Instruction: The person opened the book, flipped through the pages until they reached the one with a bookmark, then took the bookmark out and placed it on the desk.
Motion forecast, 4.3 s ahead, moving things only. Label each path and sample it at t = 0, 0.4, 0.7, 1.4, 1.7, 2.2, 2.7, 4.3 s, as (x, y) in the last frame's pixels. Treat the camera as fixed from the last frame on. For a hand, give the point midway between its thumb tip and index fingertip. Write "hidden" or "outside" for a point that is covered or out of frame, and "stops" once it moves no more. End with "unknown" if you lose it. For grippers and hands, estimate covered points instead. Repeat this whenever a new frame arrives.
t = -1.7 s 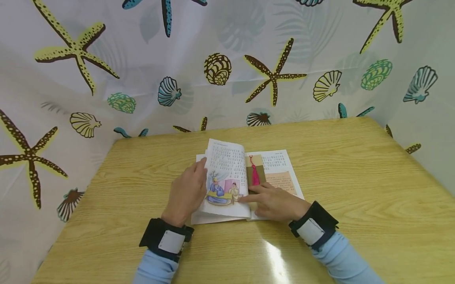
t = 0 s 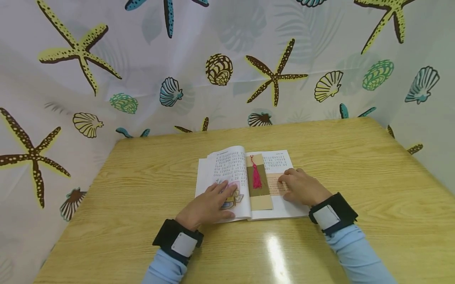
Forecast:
brown bookmark with pink tassel: (259, 181) (259, 181) (259, 181) (258, 181) (260, 181) (291, 179) (309, 177) (322, 178)
right hand: (280, 187) (280, 187) (274, 188) (264, 188) (267, 185) (296, 182) (314, 180) (325, 177)

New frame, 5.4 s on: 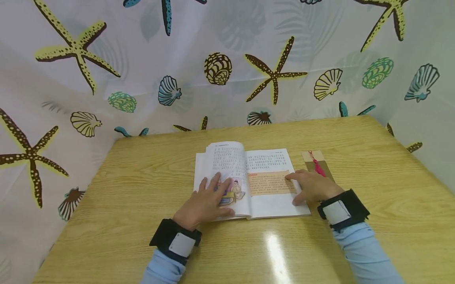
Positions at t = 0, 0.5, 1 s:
yellow-covered illustrated book: (249, 183) (251, 181) (272, 180)
left hand: (233, 193) (217, 167) (263, 184)

